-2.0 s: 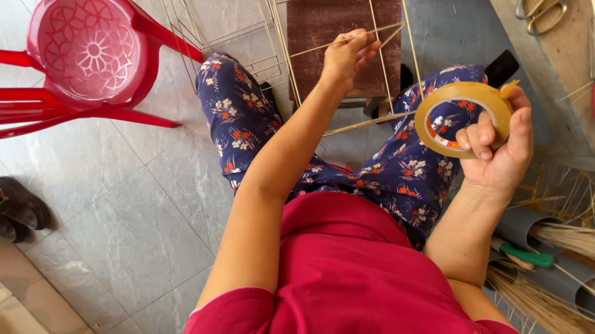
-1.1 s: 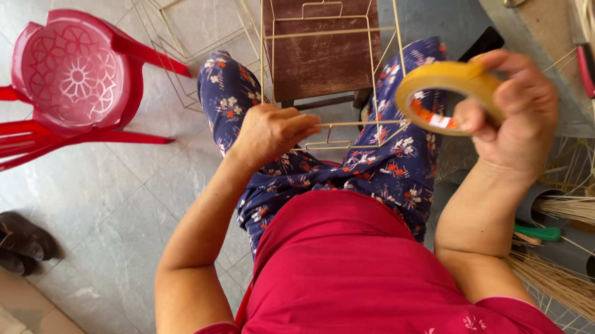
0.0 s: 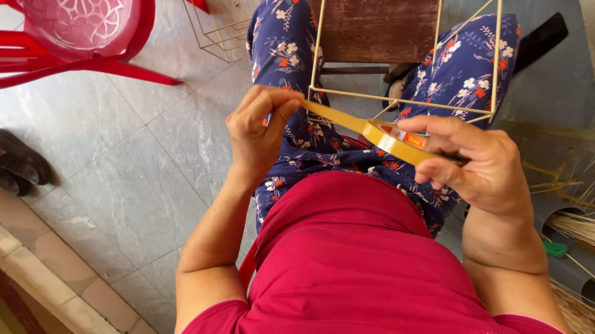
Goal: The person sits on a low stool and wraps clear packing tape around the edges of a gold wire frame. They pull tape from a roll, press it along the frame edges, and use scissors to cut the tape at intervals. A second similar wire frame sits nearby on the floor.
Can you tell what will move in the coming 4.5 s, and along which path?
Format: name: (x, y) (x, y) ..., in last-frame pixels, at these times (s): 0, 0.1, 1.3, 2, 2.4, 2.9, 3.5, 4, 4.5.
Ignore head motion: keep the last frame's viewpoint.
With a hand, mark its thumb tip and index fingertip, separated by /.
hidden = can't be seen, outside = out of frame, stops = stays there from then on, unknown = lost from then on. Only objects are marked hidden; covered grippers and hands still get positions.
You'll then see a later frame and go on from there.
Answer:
roll of yellow tape: (409, 146) (399, 136) (439, 125) (541, 136) (516, 117) hidden hidden (522, 94) (502, 66)
gold wire frame: (404, 51) (404, 51) (412, 16) (425, 60) (430, 54) (411, 13) (411, 0) outside (407, 59)
left hand: (297, 102)/(295, 99) (290, 91)/(288, 86) (319, 78)/(327, 79) (298, 87)/(306, 91) (336, 101)/(343, 92) (370, 99)/(395, 79) (416, 94)/(440, 74) (485, 94)/(493, 85) (445, 132)/(452, 95)
right hand: (424, 170)/(411, 126) (414, 153)/(401, 113) (505, 150)/(470, 113) (511, 152)/(553, 109) (503, 136)/(503, 116) (454, 110)/(462, 87) (462, 92)/(469, 81) (498, 98)/(505, 84) (496, 61)/(505, 54)

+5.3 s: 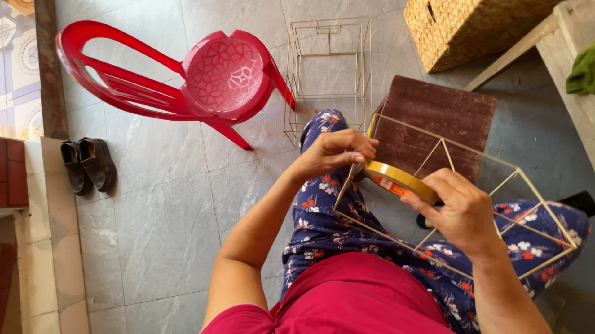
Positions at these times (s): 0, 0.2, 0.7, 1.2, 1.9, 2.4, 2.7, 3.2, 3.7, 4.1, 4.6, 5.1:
roll of yellow tape: (402, 183) (403, 183) (544, 301) outside outside (577, 263) (579, 261) (581, 259) (591, 277) outside (483, 287) (434, 275)
gold wire frame: (451, 199) (456, 192) (458, 194) (451, 197) (449, 199) (448, 194) (447, 193) (447, 193) (435, 192) (468, 217) (467, 238) (464, 222)
left hand: (366, 159)/(371, 156) (365, 165)/(367, 157) (361, 178)/(364, 167) (356, 173)/(349, 173) (353, 166)/(353, 155) (452, 202)/(440, 196) (440, 196)/(411, 185) (466, 200)/(488, 186) (575, 255)/(572, 246) outside/(574, 291) (440, 263)/(443, 251) (382, 250)/(386, 231)
right hand: (402, 197)/(419, 189) (400, 204)/(421, 187) outside/(545, 321) outside (591, 296)/outside (578, 277)/(593, 271) (578, 271)/(591, 266) (582, 273)/(594, 268) (580, 275)/(588, 276) outside (492, 285)/(502, 270) (427, 290)/(453, 273)

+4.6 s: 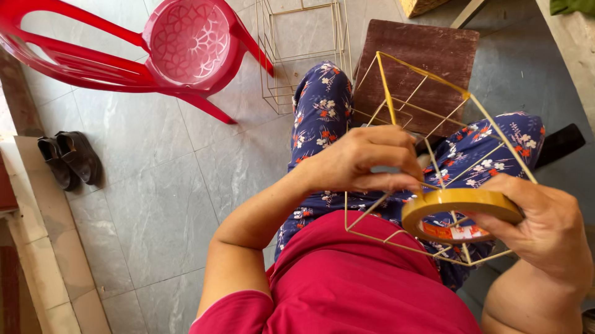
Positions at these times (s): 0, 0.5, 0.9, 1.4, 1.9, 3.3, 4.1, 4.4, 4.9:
roll of yellow tape: (462, 215) (409, 204) (564, 267) (592, 227) (571, 216) (544, 194) (376, 126) (379, 156) outside
gold wire frame: (437, 162) (437, 150) (440, 159) (435, 162) (431, 157) (407, 162) (415, 117) (425, 111) (433, 128)
left hand: (413, 191)/(415, 178) (360, 190)/(362, 171) (359, 183)/(362, 172) (356, 177)/(353, 173) (389, 181)/(395, 171) (513, 220)/(497, 203) (336, 104)/(343, 103) (337, 123)/(347, 109) (333, 129)/(328, 123)
right hand: (470, 212)/(479, 196) (403, 220)/(426, 200) (550, 302)/(559, 273) (560, 250)/outside (559, 232)/(584, 223) (556, 200)/(537, 190) (365, 147)/(394, 133) (378, 213)/(402, 171) (567, 273)/(594, 276)

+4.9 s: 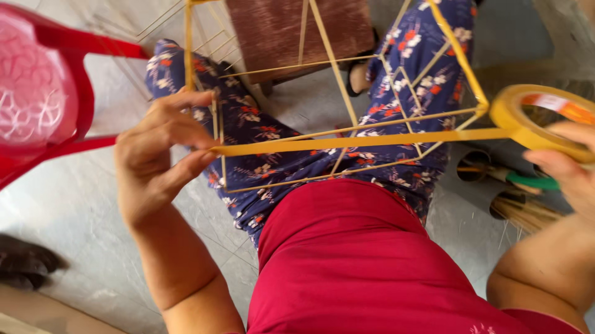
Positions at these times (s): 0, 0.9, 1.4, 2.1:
roll of yellow tape: (550, 121) (505, 112) (462, 100) (461, 92)
gold wire frame: (330, 88) (339, 93) (334, 90) (342, 68)
left hand: (219, 154)/(209, 146) (204, 140)/(210, 135) (346, 131)/(341, 129) (442, 100)/(438, 89)
right hand: (514, 154)/(537, 143) (496, 123)/(515, 112) (454, 111)/(460, 96) (466, 90)/(463, 79)

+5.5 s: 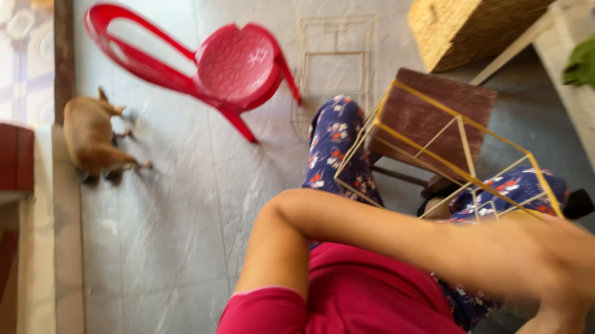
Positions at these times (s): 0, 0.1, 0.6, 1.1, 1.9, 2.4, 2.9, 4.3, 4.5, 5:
roll of yellow tape: hidden (524, 240) (523, 253) (553, 254) (504, 153) (533, 143) outside (513, 174) (511, 163) (509, 192)
gold wire frame: (446, 162) (448, 174) (440, 177) (440, 177) (483, 141) (487, 129) (492, 136) (488, 140) (488, 123) (459, 126)
left hand: (570, 299)/outside (496, 212)/(529, 200) (532, 234)/(539, 230) (568, 240)/(549, 231) (432, 152)/(433, 165) (439, 133)/(434, 136) (440, 156)/(431, 154) (488, 170)/(469, 162) (529, 189)/(549, 173) (535, 172)/(513, 171)
right hand: (558, 240)/(552, 231) (549, 237)/(546, 228) (541, 230)/(550, 219) (524, 245)/(557, 234) (480, 182)/(504, 164) (531, 154)/(533, 127) outside (564, 206)/(520, 187) (550, 201)/(515, 178) (489, 209)/(488, 184)

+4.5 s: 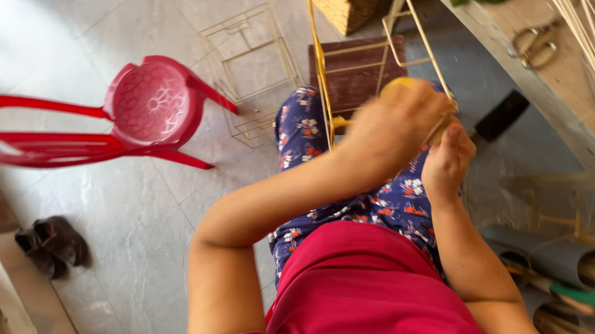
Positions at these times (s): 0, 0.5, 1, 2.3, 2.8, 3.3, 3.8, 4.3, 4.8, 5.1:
roll of yellow tape: (418, 104) (425, 132) (367, 111) (343, 100) (564, 126) (524, 127) (529, 127) (490, 118) stops
gold wire frame: (381, 79) (359, 90) (392, 106) (369, 126) (380, 123) (383, 123) (387, 118) (390, 112) (385, 113) (385, 111)
left hand: (429, 128)/(438, 109) (429, 111)/(415, 115) (312, 98)/(321, 121) (295, 125)/(293, 120) (285, 130)/(286, 125) (283, 129)/(280, 125) (283, 129)/(280, 126) (316, 117)/(316, 107) (378, 125)/(367, 121) (349, 122)/(356, 109)
right hand: (458, 126)/(428, 116) (413, 154)/(409, 129) (369, 124)/(382, 109) (339, 100)/(344, 89) (550, 141)/(556, 129) (524, 147)/(523, 129) (517, 138)/(523, 122) (492, 136)/(492, 117) (488, 129)/(492, 121) (483, 126)/(487, 120)

